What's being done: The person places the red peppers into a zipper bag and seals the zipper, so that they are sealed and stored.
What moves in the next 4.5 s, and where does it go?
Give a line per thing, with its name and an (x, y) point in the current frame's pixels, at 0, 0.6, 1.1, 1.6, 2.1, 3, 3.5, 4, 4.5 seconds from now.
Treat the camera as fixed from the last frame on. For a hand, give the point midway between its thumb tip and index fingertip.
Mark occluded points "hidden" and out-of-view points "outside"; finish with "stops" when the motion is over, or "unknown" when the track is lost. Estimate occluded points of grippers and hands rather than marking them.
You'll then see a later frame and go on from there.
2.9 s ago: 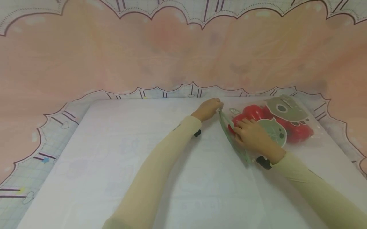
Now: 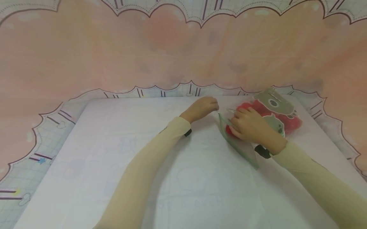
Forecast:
cartoon-printed zipper bag of red peppers: (261, 124) (265, 124) (264, 124) (264, 124) (264, 124) (263, 123) (261, 120) (252, 115) (243, 113)
left hand: (213, 110) (222, 107) (223, 108) (224, 109) (221, 106) (225, 109) (223, 97) (208, 94) (200, 91)
right hand: (228, 125) (231, 115) (228, 115) (231, 114) (232, 121) (232, 119) (233, 116) (230, 126) (226, 132)

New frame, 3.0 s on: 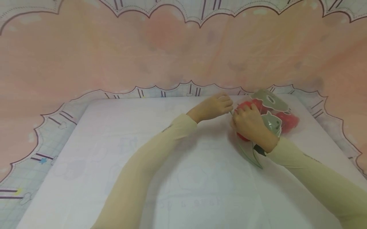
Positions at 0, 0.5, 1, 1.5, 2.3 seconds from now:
cartoon-printed zipper bag of red peppers: (263, 122) (261, 119) (251, 115) (243, 112) (238, 113)
left hand: (225, 108) (222, 97) (208, 93) (200, 91) (194, 89)
right hand: (232, 118) (232, 115) (229, 125) (226, 131) (210, 133)

